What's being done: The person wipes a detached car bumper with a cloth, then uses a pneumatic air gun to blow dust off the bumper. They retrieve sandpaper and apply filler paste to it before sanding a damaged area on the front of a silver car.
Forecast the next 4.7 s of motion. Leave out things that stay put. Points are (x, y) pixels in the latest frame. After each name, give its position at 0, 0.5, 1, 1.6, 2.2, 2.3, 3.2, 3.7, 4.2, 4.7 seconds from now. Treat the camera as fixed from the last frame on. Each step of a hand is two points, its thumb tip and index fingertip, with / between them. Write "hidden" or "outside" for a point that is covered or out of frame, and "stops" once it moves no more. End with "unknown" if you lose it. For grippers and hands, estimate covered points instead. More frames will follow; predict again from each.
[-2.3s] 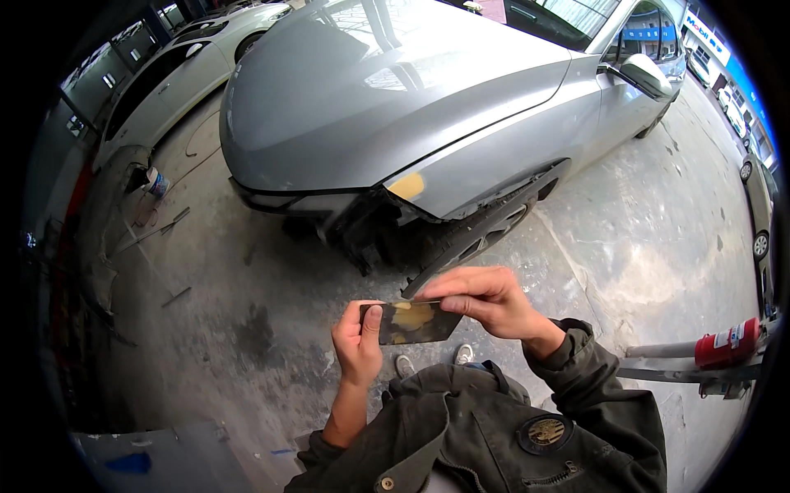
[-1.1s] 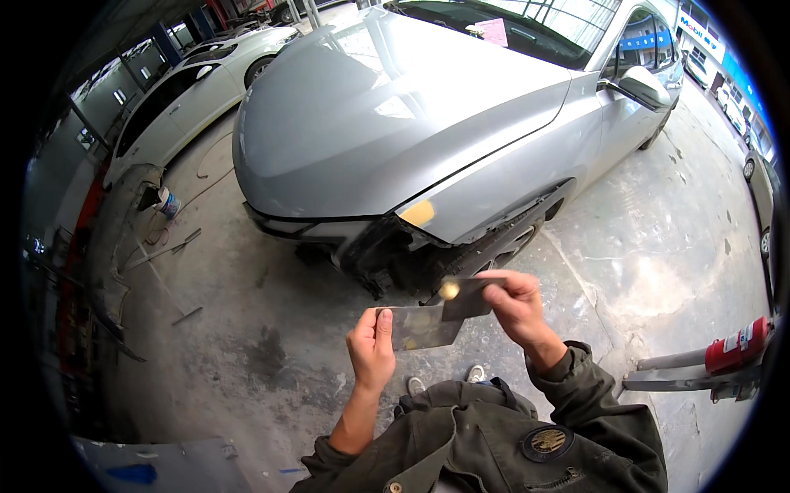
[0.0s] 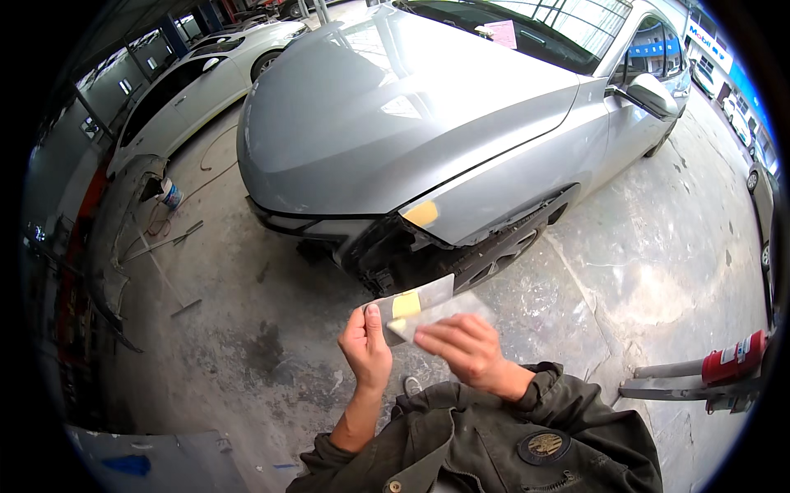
metal scraper blade with yellow filler patch: (410, 306) (407, 300) (418, 321) (403, 299) (389, 295) (392, 307) (403, 311) (404, 312) (415, 339) (398, 338)
shiny metal filler spreader blade: (438, 319) (433, 325) (440, 297) (440, 312) (425, 317) (436, 294) (439, 324) (435, 327) (440, 319) (448, 314)
left hand: (372, 307)/(382, 317) (372, 304)/(382, 307) (382, 302)/(389, 308) (367, 300)/(378, 304) (354, 305)/(366, 306) (358, 305)/(369, 306) (365, 314)/(374, 317) (368, 321)/(377, 322) (377, 321)/(385, 323) (376, 323)/(384, 326)
right hand: (440, 348)/(424, 331) (439, 348)/(424, 338) (464, 310)/(447, 298) (440, 349)/(419, 331) (432, 342)/(414, 328) (443, 318)/(428, 308) (440, 357)/(422, 340) (436, 367)/(414, 350) (461, 326)/(446, 317) (445, 351)/(427, 332)

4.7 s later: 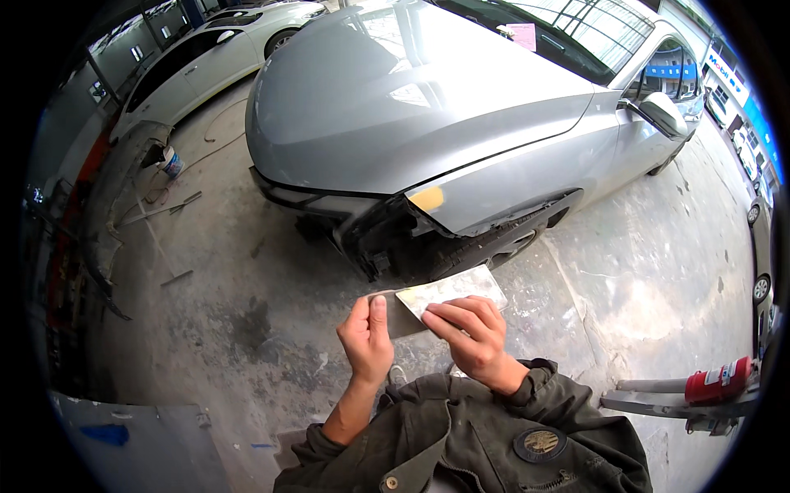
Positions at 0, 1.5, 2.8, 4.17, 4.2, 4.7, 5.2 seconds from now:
metal scraper blade with yellow filler patch: (399, 316) (410, 314) (337, 318) (404, 286) (404, 288) (422, 310) (401, 294)
shiny metal filler spreader blade: (452, 296) (435, 297) (441, 297) (449, 292) (443, 295) (442, 283) (447, 290)
left hand: (378, 298)/(385, 303) (372, 291)/(378, 294) (349, 281)/(360, 295) (372, 279)/(378, 284) (376, 281)/(382, 286) (390, 286)/(388, 297) (380, 276)/(384, 288)
right hand: (445, 333)/(430, 311) (456, 307)/(441, 297) (453, 268)/(444, 275) (458, 263)/(456, 274) (450, 267)/(446, 278) (455, 290)/(440, 278) (439, 326)/(424, 301)

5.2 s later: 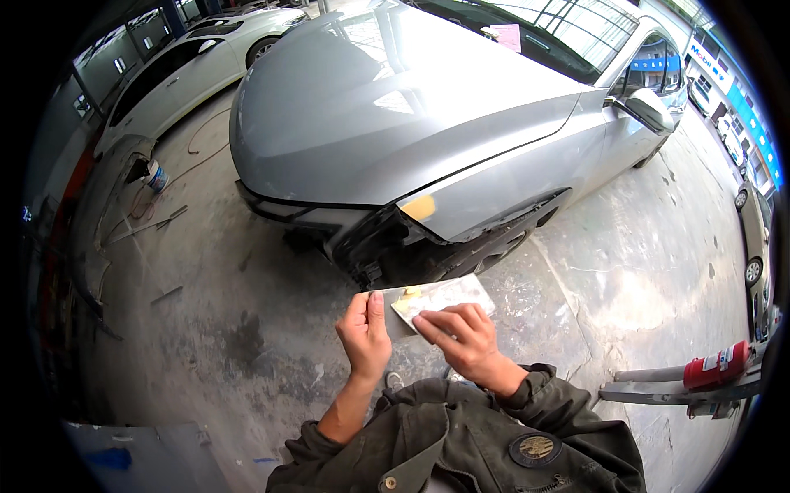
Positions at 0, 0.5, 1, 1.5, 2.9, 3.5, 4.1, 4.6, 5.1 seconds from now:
metal scraper blade with yellow filler patch: (397, 311) (395, 326) (392, 300) (398, 274) (424, 310) (431, 310) stops
shiny metal filler spreader blade: (444, 304) (436, 307) (434, 284) (449, 254) (440, 175) (409, 176) (407, 175) (409, 175) (415, 177)
left hand: (376, 294)/(380, 306) (372, 309)/(379, 318) (363, 293)/(364, 302) (370, 268)/(376, 279) (400, 322)/(408, 325) (407, 328)/(412, 326) stops
right hand: (439, 340)/(423, 317) (434, 338)/(419, 315) (442, 309)/(433, 291) (454, 268)/(444, 254) (459, 203)/(449, 212) (432, 195)/(422, 204) (431, 198)/(423, 205) stops

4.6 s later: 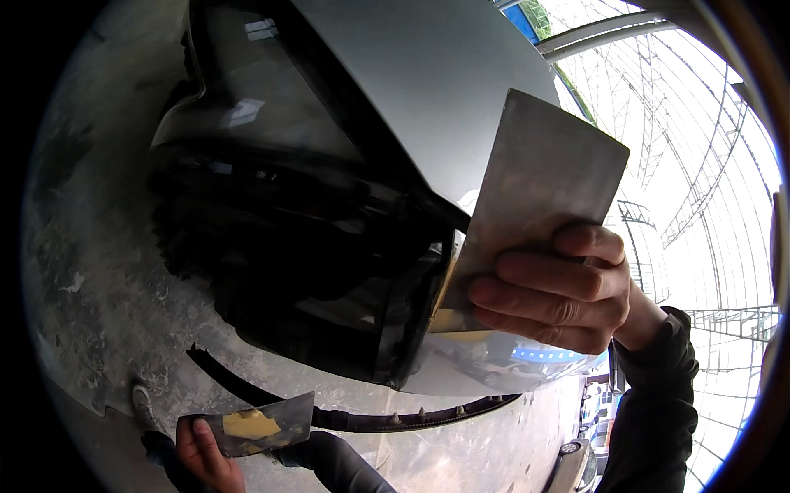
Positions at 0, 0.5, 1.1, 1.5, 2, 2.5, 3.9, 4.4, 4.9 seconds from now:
metal scraper blade with yellow filler patch: (253, 426) (254, 428) (246, 434) outside (317, 442) (244, 423) (159, 429) stops
shiny metal filler spreader blade: (533, 219) (529, 236) (545, 282) outside (490, 459) outside (489, 319) (477, 351) (489, 315)
left hand: (194, 421)/(207, 429) (193, 423)/(205, 428) (182, 430)/(194, 431) (240, 464)/(246, 458) (222, 382)/(230, 403) (155, 363)/(163, 405) (98, 365)/(100, 395) (102, 368)/(102, 399) (97, 363)/(101, 393)
right hand: (502, 303)/(485, 306) (500, 313)/(482, 319) (505, 341)/(491, 360) outside outside/(471, 475) outside (431, 350)/(438, 318) (425, 381)/(423, 359) (432, 349)/(436, 318)

